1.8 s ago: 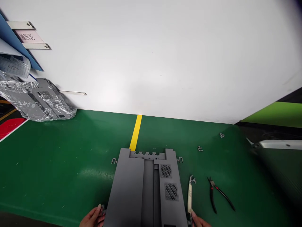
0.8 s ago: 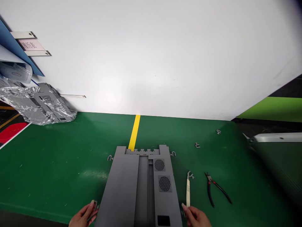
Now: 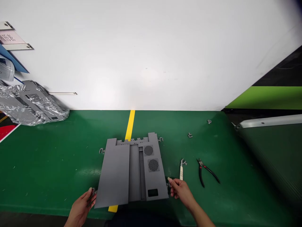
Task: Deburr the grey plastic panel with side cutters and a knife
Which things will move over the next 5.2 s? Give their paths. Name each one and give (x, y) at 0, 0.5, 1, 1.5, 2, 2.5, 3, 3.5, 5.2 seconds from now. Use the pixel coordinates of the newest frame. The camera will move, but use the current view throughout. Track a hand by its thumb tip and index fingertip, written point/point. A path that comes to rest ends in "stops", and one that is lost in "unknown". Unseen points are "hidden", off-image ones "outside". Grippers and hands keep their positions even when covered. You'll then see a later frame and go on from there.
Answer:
black and red side cutters: (205, 170) (205, 170) (200, 175) (175, 201) (176, 202) (173, 197) (172, 197) (172, 198) (161, 153)
grey U-shaped plastic tab: (168, 184) (169, 183) (170, 183) (170, 182) (170, 182) (171, 182) (171, 182) (170, 183) (171, 144)
grey U-shaped plastic tab: (93, 192) (91, 193) (94, 191) (96, 190) (96, 190) (96, 190) (96, 191) (95, 190) (89, 186)
left hand: (94, 189)/(94, 190) (93, 188)/(94, 190) (94, 187)/(95, 189) (96, 186)/(97, 188) (96, 186)/(98, 188) (96, 187)/(97, 189) (97, 187)/(97, 189) (96, 187)/(96, 188) (90, 182)/(91, 183)
right hand: (169, 178)/(172, 189) (184, 170)/(186, 174) (198, 183)/(197, 179) (178, 214)/(173, 202) (178, 213)/(172, 201) (173, 205)/(170, 196) (170, 201)/(170, 200) (171, 202)/(170, 204) (156, 151)/(158, 159)

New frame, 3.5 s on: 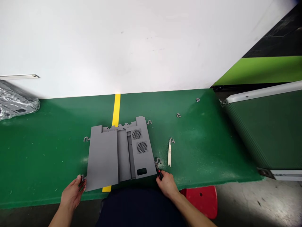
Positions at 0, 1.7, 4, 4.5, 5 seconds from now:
grey plastic panel: (120, 153) (115, 155) (106, 158) (111, 153) (116, 148)
black and red side cutters: (159, 173) (147, 134) (156, 133) (157, 149) (160, 164)
grey U-shaped plastic tab: (158, 161) (159, 126) stops
grey U-shaped plastic tab: (150, 122) (148, 128) (159, 128) (157, 139) (157, 138)
grey U-shaped plastic tab: (86, 139) (83, 138) (76, 139) (80, 155) (84, 175)
grey U-shaped plastic tab: (82, 179) (75, 177) (64, 178) (93, 183) (121, 187)
left hand: (83, 176)/(83, 177) (76, 173)/(77, 174) (64, 177)/(64, 175) unknown
right hand: (159, 176)/(158, 178) (143, 135)/(145, 142) (153, 134)/(157, 138) (154, 151)/(154, 151) (156, 164)/(156, 165)

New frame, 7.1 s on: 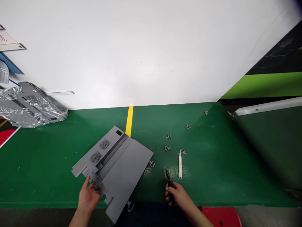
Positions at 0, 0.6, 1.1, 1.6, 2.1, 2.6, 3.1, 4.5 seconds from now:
grey plastic panel: (114, 169) (134, 152) (135, 151) (135, 150) (135, 150) (134, 149) (132, 148) (129, 159)
black and red side cutters: (170, 183) (169, 182) (165, 177) (164, 174) (166, 174) (168, 175) (173, 171) (160, 151)
grey U-shaped plastic tab: (130, 206) (165, 162) (164, 163) (164, 163) (165, 164) (165, 166) hidden (173, 161)
grey U-shaped plastic tab: (152, 164) (162, 130) (162, 131) (162, 131) (163, 132) (163, 133) (161, 133) (161, 144)
left hand: (92, 176)/(97, 178) (129, 169)/(131, 173) (135, 173)/(136, 175) (136, 168)/(135, 176) (135, 168)/(135, 176) (129, 170)/(131, 175) (127, 170)/(129, 173) (124, 178)/(124, 187)
right hand: (166, 188)/(166, 188) (169, 186)/(170, 188) (165, 175)/(166, 182) (163, 169)/(165, 176) (164, 169)/(166, 179) (166, 176)/(174, 184) (170, 170)/(170, 171) (156, 145)/(158, 154)

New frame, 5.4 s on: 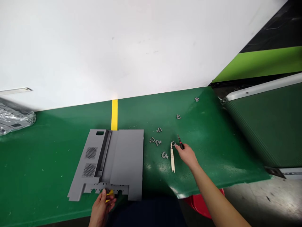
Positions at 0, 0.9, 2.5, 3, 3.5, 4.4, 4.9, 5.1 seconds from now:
grey plastic panel: (110, 163) (123, 166) (97, 196) (105, 184) (111, 180) (103, 184) stops
black and red side cutters: (175, 147) (187, 147) stops
cream-handled knife: (172, 159) (184, 161) hidden hidden (124, 182) (71, 137) (68, 140) (66, 142)
left hand: (108, 187)/(110, 194) (152, 131)/(144, 134) (67, 119)/(80, 126) (87, 113)/(99, 116) (88, 113)/(102, 117) (84, 114)/(102, 116) stops

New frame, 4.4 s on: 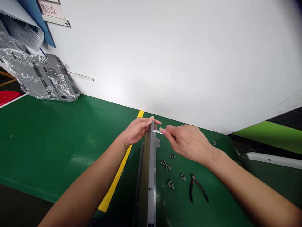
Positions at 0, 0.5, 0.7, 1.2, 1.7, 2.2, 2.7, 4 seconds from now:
right hand: (163, 132)/(174, 140) (164, 135)/(176, 143) (165, 135)/(176, 144) (164, 137)/(177, 144) (164, 140)/(177, 147) (165, 141)/(177, 149) (164, 137)/(176, 146) (164, 134)/(177, 144)

